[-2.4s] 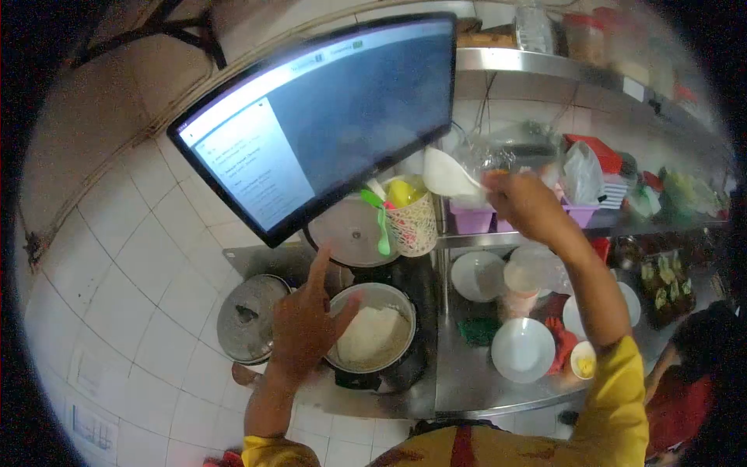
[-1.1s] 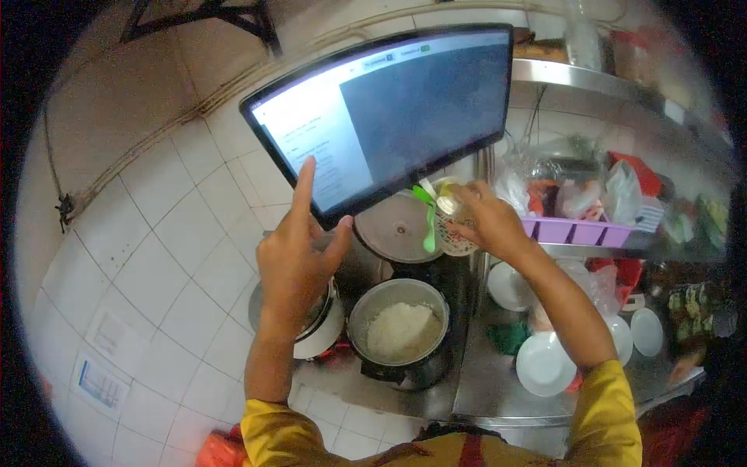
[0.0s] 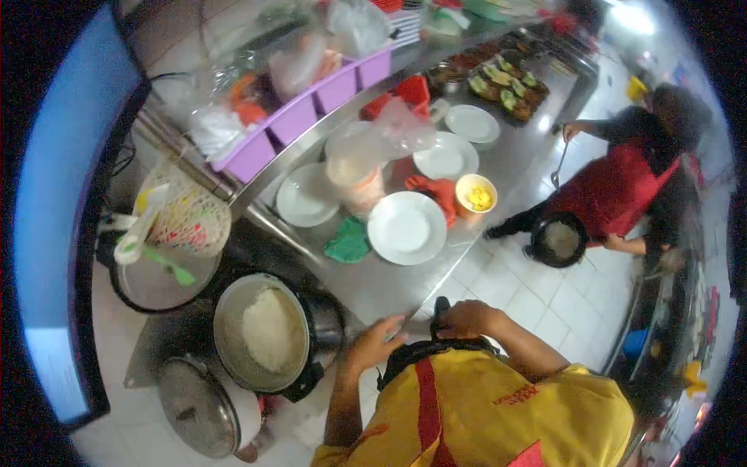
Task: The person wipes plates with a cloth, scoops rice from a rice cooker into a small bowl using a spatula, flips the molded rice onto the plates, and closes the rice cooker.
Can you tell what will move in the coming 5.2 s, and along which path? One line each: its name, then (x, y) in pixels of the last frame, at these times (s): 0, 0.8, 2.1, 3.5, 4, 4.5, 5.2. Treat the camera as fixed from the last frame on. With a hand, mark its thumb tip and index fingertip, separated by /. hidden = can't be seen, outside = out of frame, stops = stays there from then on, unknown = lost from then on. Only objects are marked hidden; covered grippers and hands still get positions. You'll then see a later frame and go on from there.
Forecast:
stack of paper cups in a plastic sleeve: (357, 175) (412, 121) (401, 131) hidden hidden hidden hidden
left hand: (402, 335)/(395, 316) (370, 170)/(338, 156) (365, 216)/(352, 213) (329, 319)/(306, 304) (353, 295)/(337, 281) (398, 259)/(390, 260) (398, 267)/(384, 270)
right hand: (440, 337)/(452, 328) (391, 124)/(384, 124) (390, 177)/(398, 165) unknown

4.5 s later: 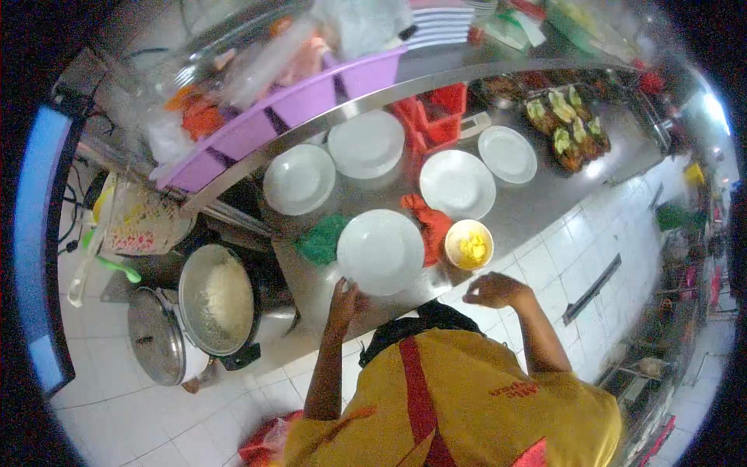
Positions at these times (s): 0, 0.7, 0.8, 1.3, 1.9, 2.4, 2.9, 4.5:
left hand: (355, 286)/(351, 280) (351, 295)/(340, 289) (352, 300)/(340, 293) (391, 260)/(371, 247) (458, 267)/(452, 253) (467, 243)/(462, 219) (569, 306)/(571, 296) (576, 388)/(570, 381)
right hand: (465, 298)/(476, 295) (494, 244)/(492, 232) (493, 239)/(493, 234) (494, 253)/(488, 239) (509, 277)/(508, 275) (503, 332)/(495, 347) (495, 399)/(473, 404) (485, 459)/(476, 461)

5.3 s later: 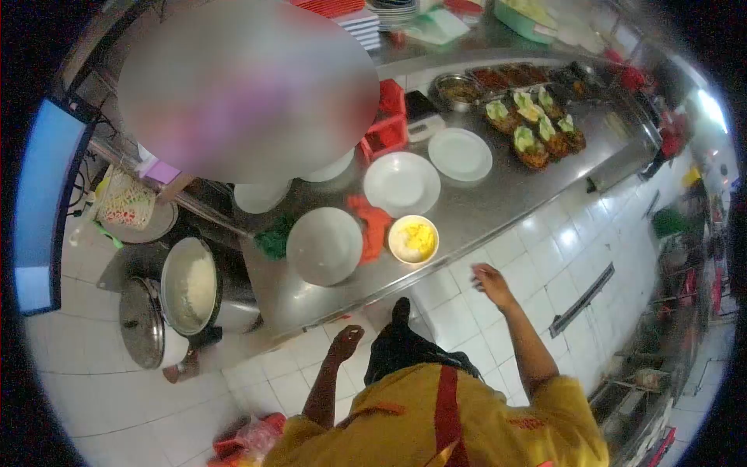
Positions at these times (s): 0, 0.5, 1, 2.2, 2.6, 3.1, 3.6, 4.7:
paper cup of rice with yellow topping: (413, 239) (414, 243) (413, 241) (460, 271) (573, 216) (606, 152) (598, 149) (532, 152)
left hand: (361, 334)/(362, 330) (342, 304)/(348, 307) (343, 327)/(351, 324) (332, 278)/(339, 281) (461, 234)/(459, 238) (509, 197)/(501, 203) (506, 197)/(497, 203) (316, 332)/(320, 316)
right hand: (477, 272)/(473, 271) (431, 248)/(427, 246) (444, 258)/(434, 268) (477, 279)/(471, 282) (582, 229)/(571, 231) (613, 161)/(609, 163) (604, 157)/(601, 161) (206, 191)/(194, 166)

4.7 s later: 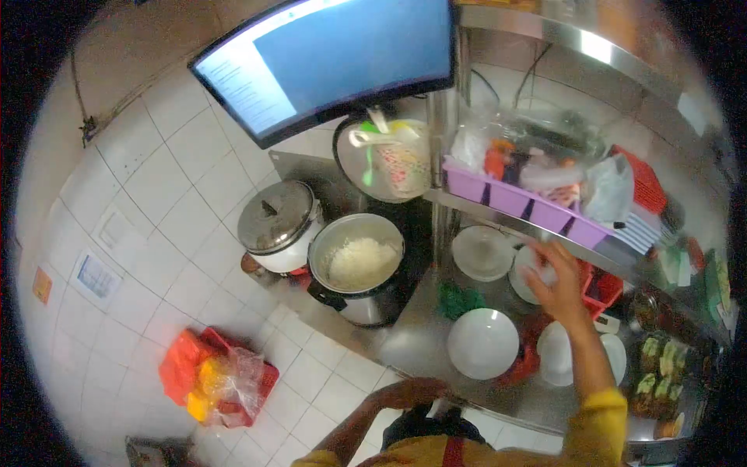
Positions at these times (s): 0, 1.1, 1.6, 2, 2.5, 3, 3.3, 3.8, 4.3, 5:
white rice spatula: (376, 138) (476, 317) (435, 284) (361, 242) (371, 249) (366, 250) (367, 266) (383, 255) (368, 251) (348, 229)
small yellow plastic bowl: (398, 128) (407, 122) (377, 156) (296, 245) (253, 328) (255, 325) (258, 334) (257, 339) (260, 324) (340, 231)
left hand: (438, 400)/(448, 391) (388, 125)/(377, 120) (358, 165)/(354, 168) (286, 246)/(295, 244) (247, 326)/(254, 324) (244, 323)/(261, 320) (246, 333)/(261, 330) (246, 338)/(258, 334) (261, 326)/(264, 322) (333, 221)/(349, 228)
right hand: (526, 274)/(533, 246) (519, 367)/(499, 352) (456, 320)/(451, 318) (381, 254)/(377, 242) (379, 254)/(383, 249) (346, 272)/(350, 273) (370, 256)/(371, 253) (374, 272)/(373, 270) (346, 276)/(350, 273) (345, 239)/(354, 236)

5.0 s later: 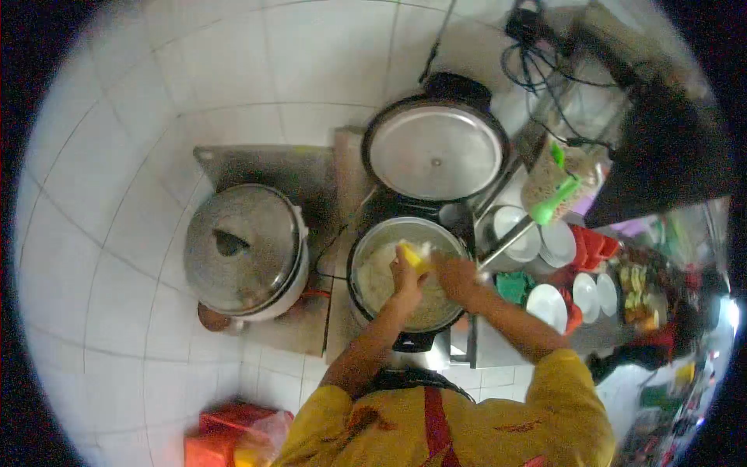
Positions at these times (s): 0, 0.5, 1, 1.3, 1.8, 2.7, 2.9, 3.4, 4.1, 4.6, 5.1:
white rice spatula: (427, 253) (419, 261) (437, 262) (435, 284) (403, 289) (411, 261) (416, 255) (415, 250) (427, 252) (578, 337) (593, 380)
small yellow plastic bowl: (412, 258) (403, 265) (395, 254) (388, 250) (373, 261) (406, 267) (403, 266) (404, 270) (402, 266) (539, 309) (556, 313)
left hand: (398, 247)/(412, 249) (394, 251)/(416, 250) (385, 247)/(394, 242) (370, 240)/(389, 237) (351, 250)/(369, 244) (386, 252)/(408, 245) (384, 256)/(407, 251) (389, 263)/(409, 257) (389, 258)/(407, 251) (534, 300)/(543, 300) (559, 314)/(560, 304)
right hand: (434, 270)/(437, 262) (438, 277)/(434, 273) (448, 263)/(447, 258) (413, 291)/(419, 291) (417, 288)/(417, 286) (432, 284)/(434, 279) (430, 279)/(434, 274) (433, 267)/(439, 270) (449, 270)/(454, 272) (586, 350)/(575, 359) (596, 388)/(582, 400)

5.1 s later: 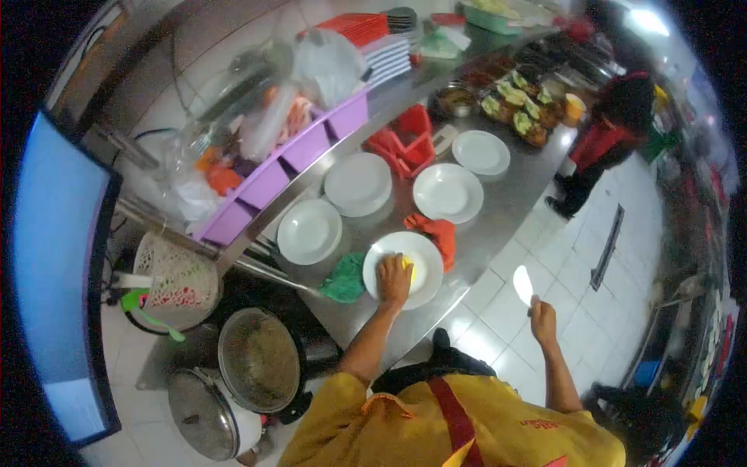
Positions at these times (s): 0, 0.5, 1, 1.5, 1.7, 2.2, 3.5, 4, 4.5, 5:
white rice spatula: (524, 286) (278, 325) (274, 345) (271, 330) (263, 336) (230, 361) (273, 323) (259, 344) (225, 359) (220, 354)
small yellow plastic bowl: (403, 266) (272, 383) outside outside outside (238, 373) (224, 402) (215, 405) (239, 382) (236, 368)
left hand: (408, 264)/(398, 254) (251, 385)/(261, 365) outside outside outside/(263, 460) (224, 381)/(230, 365) (213, 406)/(214, 392) (205, 410)/(207, 393) (226, 390)/(229, 374) (229, 381)/(227, 362)
right hand: (534, 296)/(531, 315) (303, 330)/(303, 321) (271, 336)/(267, 330) (281, 343)/(279, 337) (270, 353)/(270, 349) (242, 358)/(232, 353) (293, 347)/(291, 346) (283, 376)/(282, 370) (236, 358)/(238, 349) (232, 355)/(244, 348)

